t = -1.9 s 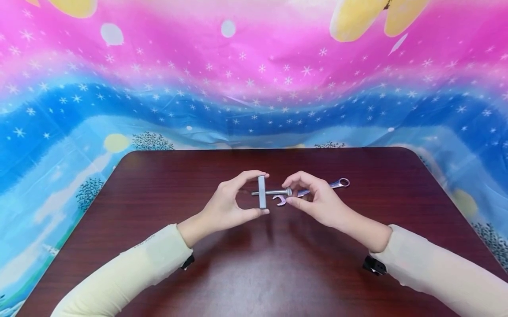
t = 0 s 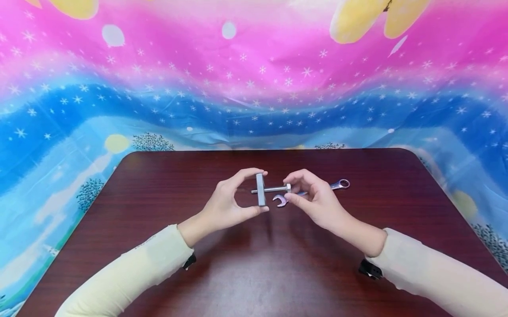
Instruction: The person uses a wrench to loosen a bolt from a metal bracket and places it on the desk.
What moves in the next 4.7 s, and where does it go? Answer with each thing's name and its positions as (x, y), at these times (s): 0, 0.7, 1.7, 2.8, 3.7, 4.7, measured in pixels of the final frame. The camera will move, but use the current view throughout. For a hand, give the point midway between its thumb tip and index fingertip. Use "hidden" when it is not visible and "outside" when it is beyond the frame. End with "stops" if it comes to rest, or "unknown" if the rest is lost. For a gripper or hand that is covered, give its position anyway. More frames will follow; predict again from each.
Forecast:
right hand: (288, 191) (290, 190) (291, 192) (289, 191) (297, 189) (291, 180)

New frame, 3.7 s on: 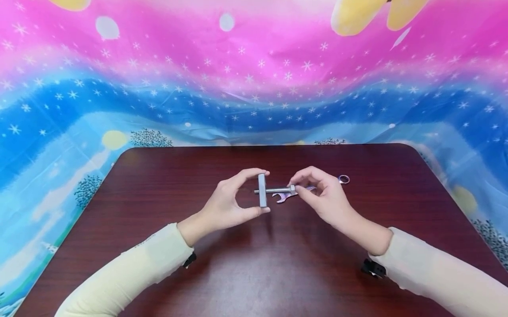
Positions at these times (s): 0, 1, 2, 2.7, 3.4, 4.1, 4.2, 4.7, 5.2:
gray rectangular metal bracket: (262, 190) (261, 186) (257, 179) (260, 182) (260, 184) (255, 178) (256, 180) (258, 179) (260, 182)
silver hex bolt: (275, 190) (274, 184) (271, 176) (273, 179) (274, 181) (270, 177) (271, 178) (273, 181) (274, 183)
left hand: (271, 192) (269, 186) (266, 180) (267, 182) (268, 183) (263, 180) (264, 181) (265, 182) (267, 184)
right hand: (296, 186) (291, 177) (285, 173) (289, 174) stops

